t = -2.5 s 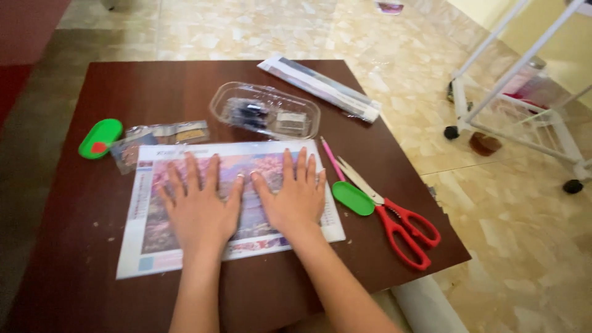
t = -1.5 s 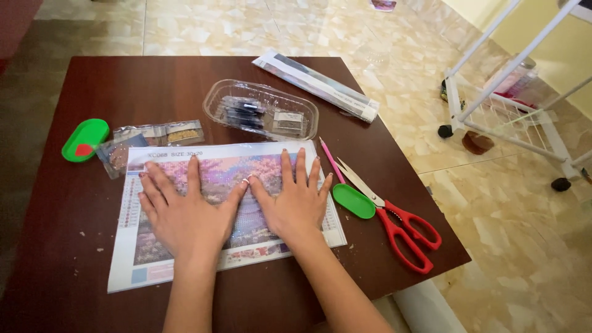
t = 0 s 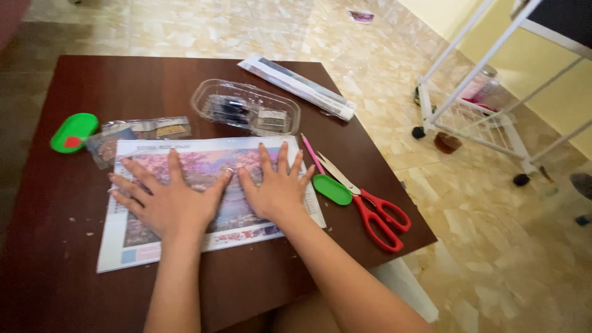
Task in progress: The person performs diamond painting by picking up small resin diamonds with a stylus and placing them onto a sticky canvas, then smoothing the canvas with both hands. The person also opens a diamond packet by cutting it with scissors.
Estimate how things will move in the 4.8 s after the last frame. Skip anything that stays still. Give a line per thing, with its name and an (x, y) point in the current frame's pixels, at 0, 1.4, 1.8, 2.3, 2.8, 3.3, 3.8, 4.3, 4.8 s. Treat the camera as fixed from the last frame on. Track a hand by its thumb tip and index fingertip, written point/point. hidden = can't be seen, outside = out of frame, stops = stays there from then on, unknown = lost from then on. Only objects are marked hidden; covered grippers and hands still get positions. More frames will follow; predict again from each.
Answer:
small packet of dark diamonds: (272, 119) (272, 119) (272, 119) (270, 117) (262, 128) (262, 95) (287, 171) (283, 200) (288, 216)
left hand: (228, 171)/(169, 155) (235, 172)/(233, 149) (238, 173)/(231, 149) (245, 172)/(234, 150) (244, 171)/(233, 150) (240, 169)/(229, 147) (272, 162)/(275, 164) (292, 215)/(277, 197) (278, 219)/(282, 212)
right hand: (241, 172)/(264, 146) (241, 171)/(262, 148) (247, 173)/(266, 146) (269, 132)/(269, 115) (267, 130)/(266, 126) (267, 103)/(267, 100) (293, 185)/(294, 179) (292, 225)/(294, 194) (291, 243)/(295, 208)

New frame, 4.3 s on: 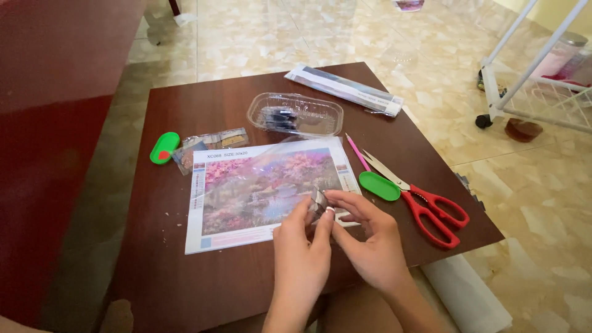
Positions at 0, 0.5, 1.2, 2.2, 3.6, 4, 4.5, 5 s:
red-handled scissors: (414, 197) (414, 197) (414, 197) (401, 205) (386, 195) (358, 206) stops
small packet of dark diamonds: (319, 203) (324, 219) (320, 226) (346, 206) (304, 205) (302, 199) (308, 200) (308, 202)
left hand: (328, 217)/(314, 202) (315, 222)/(319, 215) (319, 224)/(313, 219) (353, 193)/(340, 191) (305, 185)/(299, 182) (294, 177)/(294, 174) (301, 177)/(304, 175) (301, 178)/(304, 178)
right hand: (329, 227)/(329, 197) (330, 245)/(332, 211) (329, 231)/(331, 229) (418, 238)/(424, 223) (380, 225)/(384, 189) (364, 250)/(364, 203) (367, 254)/(366, 204) (369, 255)/(366, 204)

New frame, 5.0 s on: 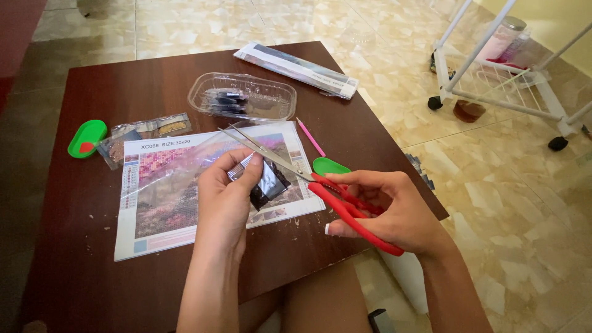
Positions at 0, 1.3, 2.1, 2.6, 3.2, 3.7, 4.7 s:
red-handled scissors: (320, 184) (317, 184) (318, 183) (394, 163) (380, 164) (386, 166) (388, 165)
small packet of dark diamonds: (265, 180) (267, 179) (269, 178) (257, 178) (257, 181) (253, 184) (246, 189)
left hand: (257, 155)/(262, 155) (252, 152)/(257, 152) (254, 152)/(259, 152) (245, 156)/(248, 155) (248, 158)/(247, 156) (251, 156)/(241, 154) (240, 161)/(236, 157)
right hand: (330, 234)/(329, 181) (324, 228)/(324, 180) (325, 221)/(323, 177) (396, 183)/(410, 165) (384, 183)/(399, 166) (388, 182)/(401, 167) (335, 191)/(343, 176)

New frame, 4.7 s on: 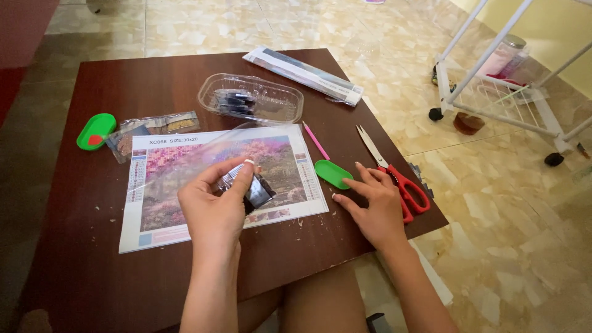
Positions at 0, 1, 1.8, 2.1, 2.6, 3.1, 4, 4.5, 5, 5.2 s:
small packet of dark diamonds: (251, 189) (222, 184) (302, 170) (273, 174) (273, 175) (275, 177) (275, 180) (273, 178) (274, 175) (287, 167)
green oval sorting tray: (334, 174) (289, 167) (266, 197) stops
left hand: (246, 161)/(242, 158) (216, 163)/(207, 159) (250, 163)/(240, 144) (251, 186)/(247, 169) (254, 187)/(256, 183) (260, 188)/(261, 187) (258, 188)/(260, 192) (259, 187)/(259, 190) (257, 185)/(257, 186) (248, 176)/(252, 177)
right hand: (337, 196)/(344, 182) (292, 188)/(304, 160) (284, 173)/(292, 155) (275, 186)/(284, 148) (273, 185)/(279, 174) (272, 191)/(279, 187) (271, 186)/(274, 188) (268, 185)/(276, 193) (267, 184)/(274, 182) (284, 176)/(291, 170)

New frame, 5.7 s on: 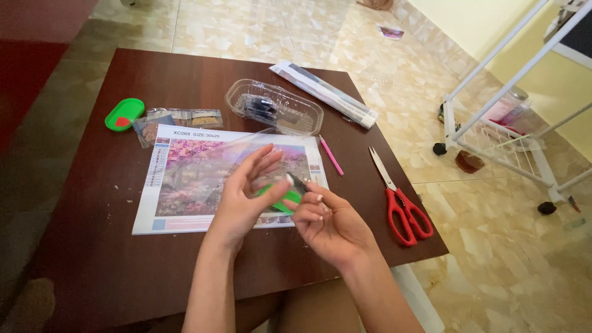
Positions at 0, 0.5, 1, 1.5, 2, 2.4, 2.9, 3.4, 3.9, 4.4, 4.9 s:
red-handled scissors: (396, 196) (396, 196) (396, 195) (394, 201) (368, 186) (319, 199) (319, 201) (319, 201) (317, 200) (384, 195) (372, 197)
small packet of dark diamonds: (298, 184) (310, 192) (289, 191) (292, 192) (288, 191) (270, 194) (269, 200) (269, 202) (276, 196) (280, 193) (287, 186)
left hand: (292, 184)/(272, 147) (302, 187)/(300, 177) (283, 173)/(283, 171) (291, 177)/(283, 171) (286, 172)/(280, 166) (269, 177)/(267, 170) (271, 183)/(268, 177) (270, 185)/(267, 180) (274, 179)/(269, 173) (279, 173)/(272, 166) (285, 173)/(288, 159)
right hand: (312, 182)/(300, 193) (324, 179)/(316, 209) (398, 221)/(415, 205) (396, 217)/(410, 204) (360, 197)/(361, 174) (325, 238)/(325, 195) (325, 251)/(325, 197) (324, 250)/(324, 198) (323, 238)/(323, 195) (381, 215)/(398, 200) (339, 179)/(315, 197)

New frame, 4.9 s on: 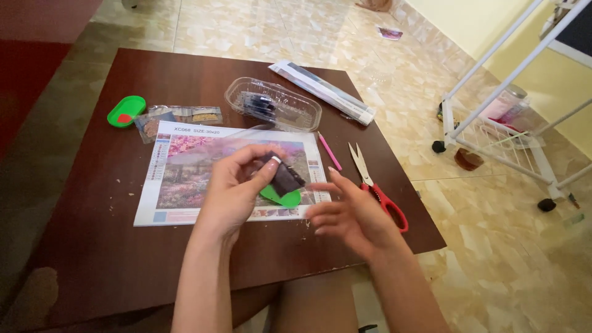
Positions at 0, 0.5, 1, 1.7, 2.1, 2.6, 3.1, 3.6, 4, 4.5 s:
small packet of dark diamonds: (283, 176) (301, 164) (287, 175) (286, 175) (286, 177) (284, 177) (283, 177) (283, 177) (285, 176) (297, 174)
left hand: (281, 164)/(284, 151) (272, 168)/(279, 140) (270, 185)/(270, 181) (270, 184)/(271, 181) (268, 186)/(268, 183) (267, 186)/(268, 183) (266, 186)/(267, 184) (267, 184)/(267, 183) (269, 184)/(269, 182) (262, 180)/(263, 176)
right hand: (334, 171)/(312, 189) (309, 173)/(320, 154) (292, 188)/(308, 150) (288, 188)/(298, 152) (285, 190)/(297, 154) (286, 189)/(295, 156) (283, 191)/(292, 160) (282, 190)/(290, 162) (286, 188)/(292, 163) (295, 185)/(309, 170)

